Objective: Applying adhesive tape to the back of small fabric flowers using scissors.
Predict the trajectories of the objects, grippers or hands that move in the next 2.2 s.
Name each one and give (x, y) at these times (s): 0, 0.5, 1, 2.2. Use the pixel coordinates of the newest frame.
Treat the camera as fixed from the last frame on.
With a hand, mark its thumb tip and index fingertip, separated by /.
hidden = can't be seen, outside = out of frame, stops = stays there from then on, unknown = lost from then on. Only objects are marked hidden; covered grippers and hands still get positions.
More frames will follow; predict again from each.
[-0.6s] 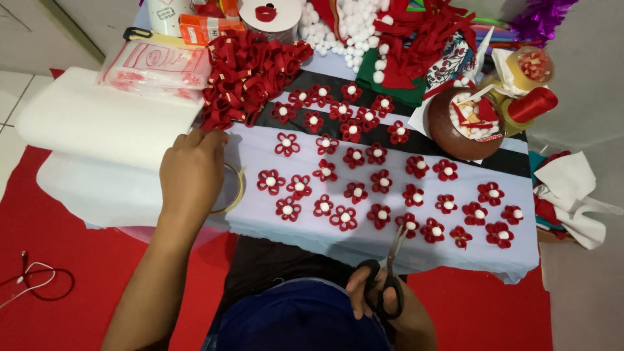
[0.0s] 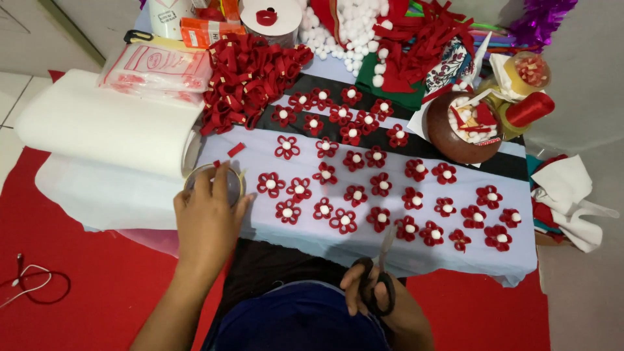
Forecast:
black-handled scissors: (378, 271) (370, 269) (380, 297) (390, 312)
roll of yellow adhesive tape: (214, 187) (221, 185) (327, 276) (342, 294)
small red fabric strip: (216, 164) (205, 157) (330, 236) (364, 261)
left hand: (251, 194)/(224, 163) (233, 195)/(221, 157) (336, 311)/(347, 246) (353, 333)/(381, 276)
right hand: (380, 283)/(340, 288) (369, 278)/(333, 284) (381, 336)/(347, 298) outside/(377, 337)

